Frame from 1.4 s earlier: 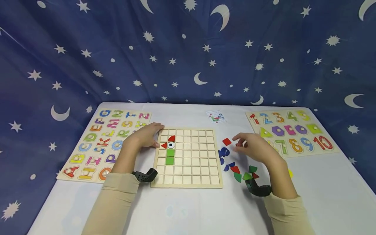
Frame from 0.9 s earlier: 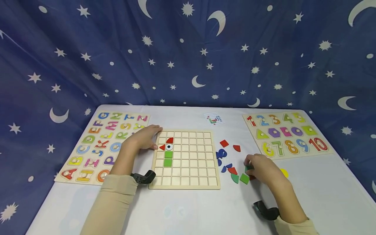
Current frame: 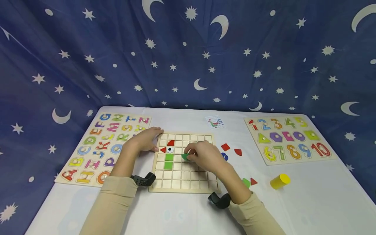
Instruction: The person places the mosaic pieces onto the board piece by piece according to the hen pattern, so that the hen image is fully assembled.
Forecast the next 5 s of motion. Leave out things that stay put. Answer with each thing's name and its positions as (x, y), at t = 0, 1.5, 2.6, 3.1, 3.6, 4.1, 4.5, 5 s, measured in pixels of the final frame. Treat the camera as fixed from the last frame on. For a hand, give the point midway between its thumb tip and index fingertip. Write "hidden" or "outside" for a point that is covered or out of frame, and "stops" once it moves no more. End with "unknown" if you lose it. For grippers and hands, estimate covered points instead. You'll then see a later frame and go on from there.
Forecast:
dark green quarter-circle piece: (185, 157) (168, 173) stops
light green square piece: (247, 183) (247, 183) (247, 183) (247, 183) (247, 183) (244, 181) (242, 179) (240, 177)
dark green quarter-circle piece: (235, 182) (235, 182) (235, 182) (235, 182) (235, 182) (231, 178) stops
red quarter-circle piece: (234, 175) (234, 175) (234, 175) (234, 175) (232, 173) (231, 172) (226, 169) (226, 169)
right hand: (186, 158) (168, 174) (172, 170) (219, 157) (227, 170) (232, 180) (233, 180) (239, 181)

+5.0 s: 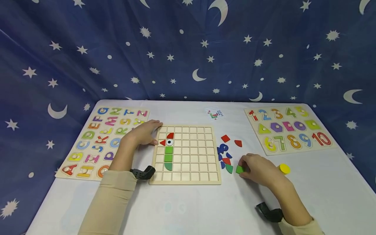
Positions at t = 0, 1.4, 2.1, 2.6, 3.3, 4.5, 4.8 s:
light green square piece: (240, 170) (178, 167) stops
dark green quarter-circle piece: (229, 168) hidden hidden hidden hidden (226, 155) (226, 155)
red quarter-circle piece: (227, 161) (227, 161) (227, 161) (227, 161) hidden (229, 151) (228, 151)
right hand: (239, 173) (176, 168) (174, 168) (174, 168) (192, 162) (226, 159) (225, 158)

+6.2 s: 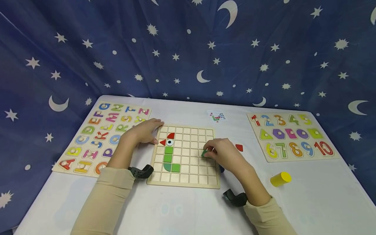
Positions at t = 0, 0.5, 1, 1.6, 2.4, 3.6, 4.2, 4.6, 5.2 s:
dark green quarter-circle piece: (204, 153) (187, 165) (184, 168) stops
right hand: (203, 154) (186, 164) (183, 166) (182, 168) (182, 167) (245, 170) (245, 170) (247, 172) (235, 166)

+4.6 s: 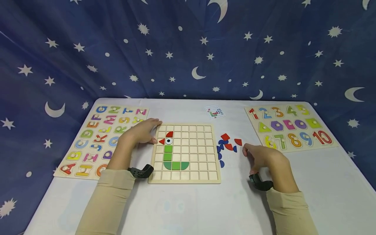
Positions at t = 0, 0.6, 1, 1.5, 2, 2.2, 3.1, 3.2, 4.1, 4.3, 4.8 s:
red triangle piece: hidden hidden (233, 160) (233, 157) (218, 150) (199, 155) (176, 174) stops
right hand: (246, 166) (234, 161) (232, 160) (231, 160) (217, 152) (198, 157) (174, 172) (174, 173) stops

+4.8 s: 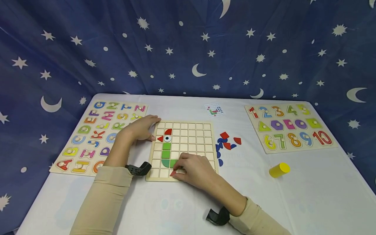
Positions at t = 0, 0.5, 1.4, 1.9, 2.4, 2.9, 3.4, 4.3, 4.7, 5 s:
red quarter-circle piece: (237, 140) (237, 140) (237, 139) (237, 139) (217, 143) (191, 147) (180, 148) (178, 151) stops

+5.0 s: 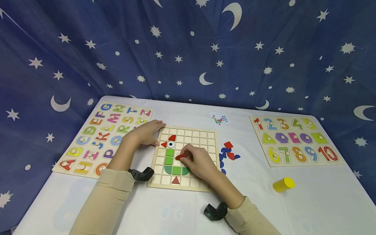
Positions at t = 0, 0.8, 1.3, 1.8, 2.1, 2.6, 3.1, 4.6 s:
red square piece: (228, 145) (228, 145) (228, 145) (228, 145) (228, 145) (228, 145) (229, 145) (188, 160)
right hand: (179, 156) (178, 154) (178, 158) (177, 160) (177, 161) (207, 140) (228, 143) (189, 159)

